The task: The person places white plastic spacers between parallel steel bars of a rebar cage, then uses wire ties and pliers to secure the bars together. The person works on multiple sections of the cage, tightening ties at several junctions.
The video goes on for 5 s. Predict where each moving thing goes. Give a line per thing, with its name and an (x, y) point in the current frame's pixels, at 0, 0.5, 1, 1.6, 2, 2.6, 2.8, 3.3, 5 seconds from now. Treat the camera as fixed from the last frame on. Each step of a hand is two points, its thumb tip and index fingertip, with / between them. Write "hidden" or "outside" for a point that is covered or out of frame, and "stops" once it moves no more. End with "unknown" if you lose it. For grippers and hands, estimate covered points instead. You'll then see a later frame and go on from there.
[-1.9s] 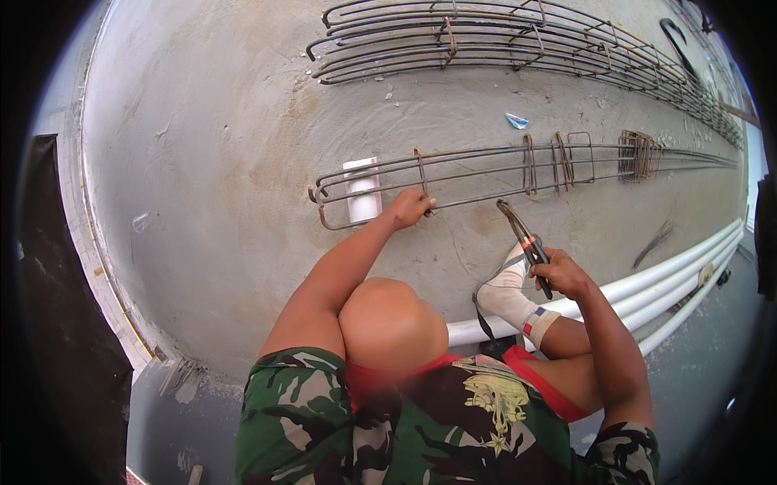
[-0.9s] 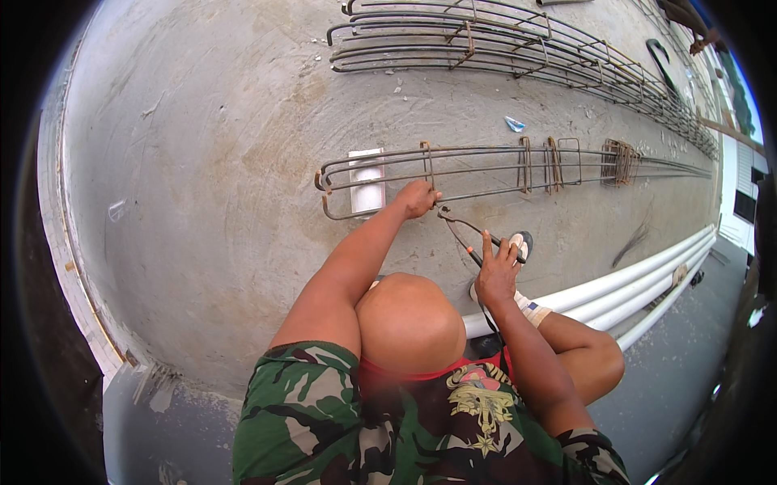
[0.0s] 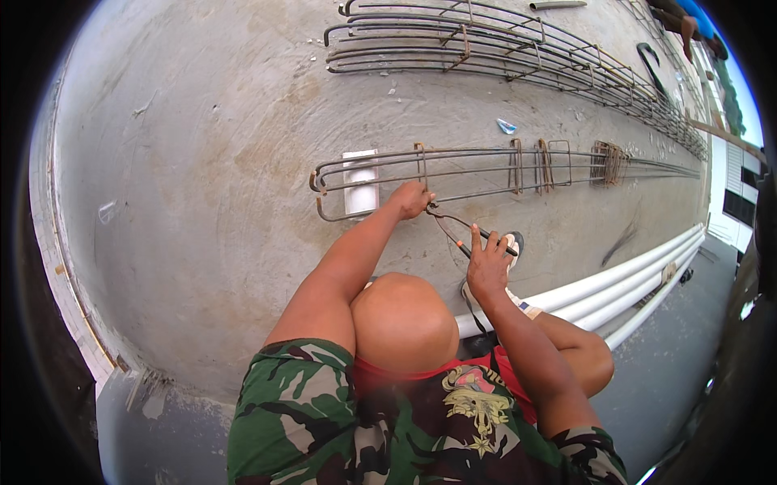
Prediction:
black pincer pliers with orange bands: (466, 234) (452, 241) (456, 244) (459, 243) (458, 239) (445, 250) (448, 246) (466, 232) (471, 235)
left hand: (433, 196)/(420, 200) (435, 195)/(423, 203) (435, 195)/(424, 200) (432, 197)/(421, 202) (432, 196)/(421, 202) (432, 195)/(422, 200) (430, 194)/(419, 198) (431, 192)/(419, 199) (462, 245)/(469, 236)
right hand: (478, 256)/(477, 227) (456, 267)/(463, 247) (455, 270)/(460, 268) (461, 268)/(470, 267) (468, 263)/(475, 243) (441, 267)/(440, 275) (443, 274)/(454, 259) (481, 243)/(481, 231) (471, 256)/(488, 229)

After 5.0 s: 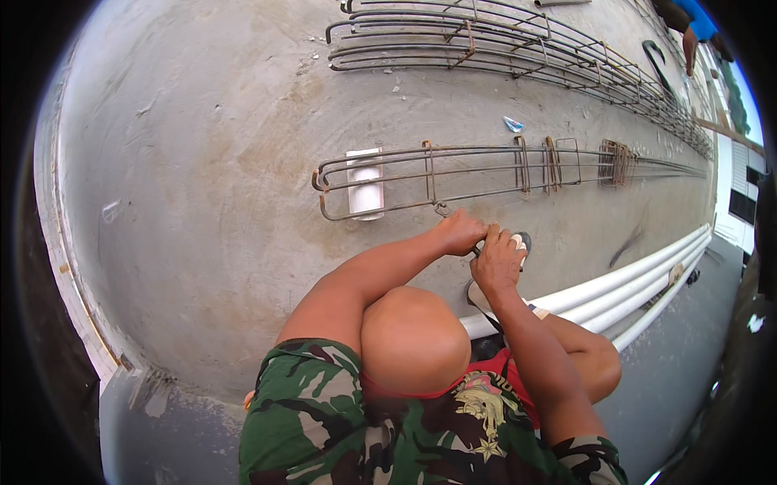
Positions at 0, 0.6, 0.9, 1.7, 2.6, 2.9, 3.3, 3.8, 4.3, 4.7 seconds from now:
black pincer pliers with orange bands: (476, 236) (471, 235) (465, 243) (468, 249) (477, 243) (481, 254) (446, 223) (450, 229) (447, 218) (445, 206)
thin tie wire: hidden hidden (456, 248) hidden hidden hidden (487, 258) (520, 243) (546, 247) (567, 250)
left hand: (467, 246)/(474, 237) (428, 207)/(438, 168) (427, 205)/(435, 169) (460, 247)/(468, 237) (467, 246)/(482, 238) (468, 252)/(487, 243) (436, 245)/(436, 233) (443, 244)/(466, 217) (443, 231)/(458, 200) (453, 215)/(447, 194)
right hand: (477, 258)/(493, 231) (492, 252)/(497, 243) (468, 265)/(483, 266) (461, 268)/(472, 266) (483, 277)/(504, 259) (491, 273)/(483, 283) (510, 273)/(512, 279) (543, 248)/(544, 248) (564, 253)/(563, 253) (616, 269)/(617, 268)

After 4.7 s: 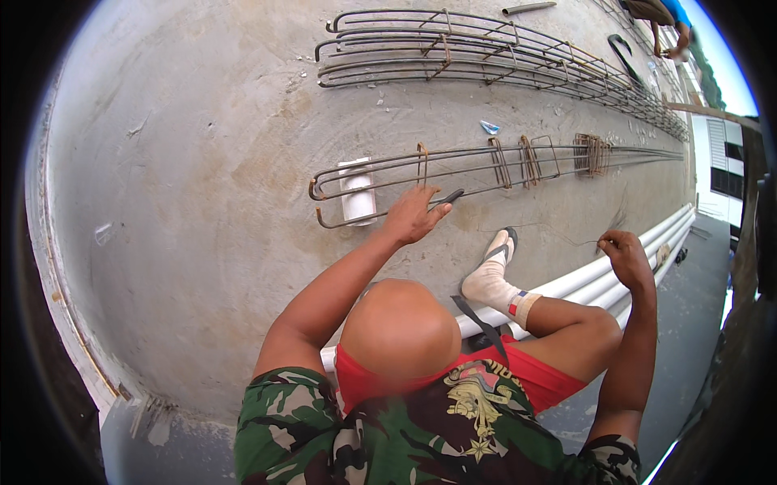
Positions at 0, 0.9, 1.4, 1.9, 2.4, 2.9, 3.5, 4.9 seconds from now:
black pincer pliers with orange bands: (432, 206) (428, 228) stops
thin tie wire: (552, 232) (523, 167) (534, 102) (535, 79) (488, 95) (414, 146) (416, 153) (426, 164)
left hand: (442, 211)/(434, 193) (427, 151)/(423, 153) (570, 112)/(547, 111) (534, 91)/(519, 95) (435, 71)/(406, 51) (280, 200)/(265, 198) (311, 173)/(313, 183) (322, 167)/(320, 180)
right hand: (602, 242)/(602, 242) (614, 203)/(611, 195) (576, 121)/(565, 116) (609, 103)/(592, 94) (507, 105)/(502, 106) (415, 166)/(423, 169) (411, 163)/(425, 172) (423, 170)/(426, 173)

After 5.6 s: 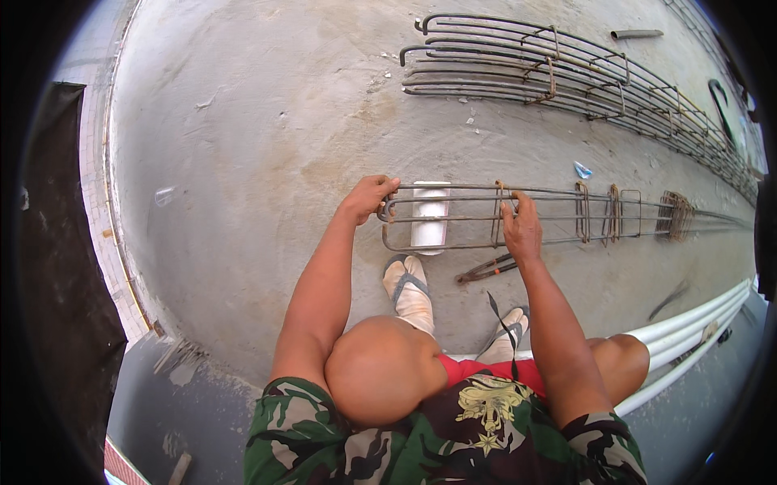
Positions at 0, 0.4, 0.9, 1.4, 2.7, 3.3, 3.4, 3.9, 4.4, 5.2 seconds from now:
left hand: (398, 179)/(394, 193) (395, 180)/(392, 194) (397, 180)/(395, 191) (399, 182)/(398, 188) (397, 188)/(394, 193) (396, 185)/(395, 189) (396, 185)/(395, 189) (396, 184)/(395, 189) (396, 186)/(396, 191) (394, 176)/(392, 177)
right hand: (502, 206)/(513, 196) (511, 222)/(517, 203) (515, 220)/(518, 212) (506, 212)/(506, 208) (505, 215)/(504, 213) (504, 191)/(506, 183) stops

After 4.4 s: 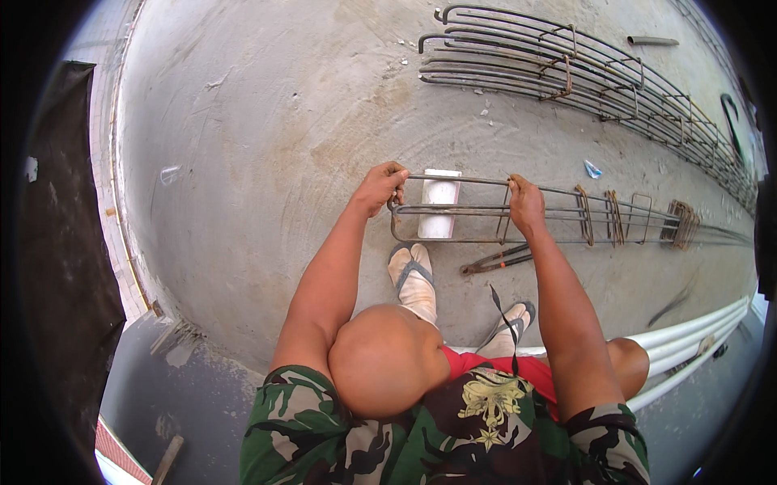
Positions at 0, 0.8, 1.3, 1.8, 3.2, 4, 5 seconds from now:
thin tie wire: (510, 181) (510, 180) (504, 177) (501, 180) (522, 200) (503, 185) (502, 183)
left hand: (407, 172)/(407, 178) (406, 162)/(403, 163) (494, 183)/(496, 173) (500, 184)/(492, 177) (504, 182)/(497, 177) (505, 183)/(497, 184) (506, 181)/(502, 179)
right hand: (512, 182)/(512, 177) (511, 181)/(514, 175) (505, 182)/(504, 175) (510, 182)/(509, 178) (531, 223)/(527, 220) (505, 195)/(501, 190) (503, 188)/(502, 194)

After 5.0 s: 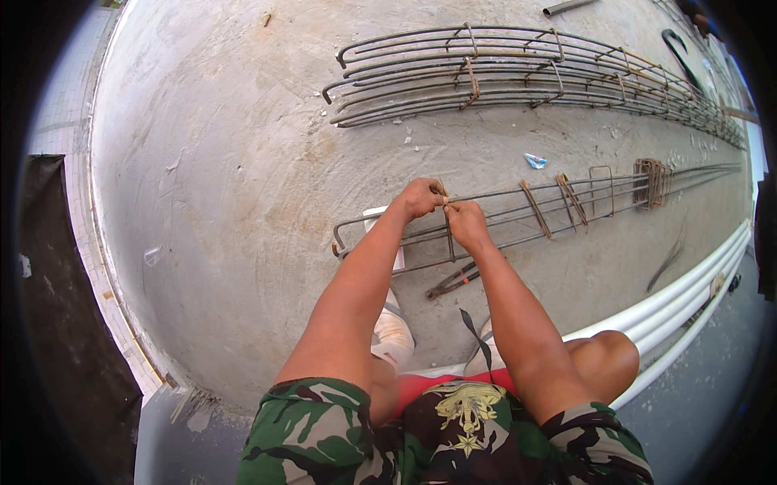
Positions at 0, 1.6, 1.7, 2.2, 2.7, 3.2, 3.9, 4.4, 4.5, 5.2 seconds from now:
black pincer pliers with orange bands: (460, 278) (460, 278) (460, 278) (460, 278) (460, 278) (460, 278) (460, 278) (465, 273) (467, 277) (513, 200)
thin tie wire: (446, 202) (450, 198) (452, 197) (450, 196) (447, 195) (454, 192) (436, 189) (487, 162) stops
left hand: (448, 200)/(446, 198) (444, 203)/(440, 188) (446, 204)/(442, 187) (445, 194)/(440, 178) (444, 192)/(443, 187) (444, 202)/(438, 185) (444, 195)/(436, 185) (437, 204)/(439, 184) (433, 210)/(442, 191) (452, 207)/(454, 200)
right hand: (447, 207)/(449, 212) (450, 204)/(456, 210) (450, 204)/(456, 210) (447, 203)/(456, 208) (445, 205)/(452, 209) (463, 196)/(466, 197) (447, 198)/(450, 196) (474, 281)/(471, 267) (470, 280)/(473, 269) (523, 208)/(516, 187)

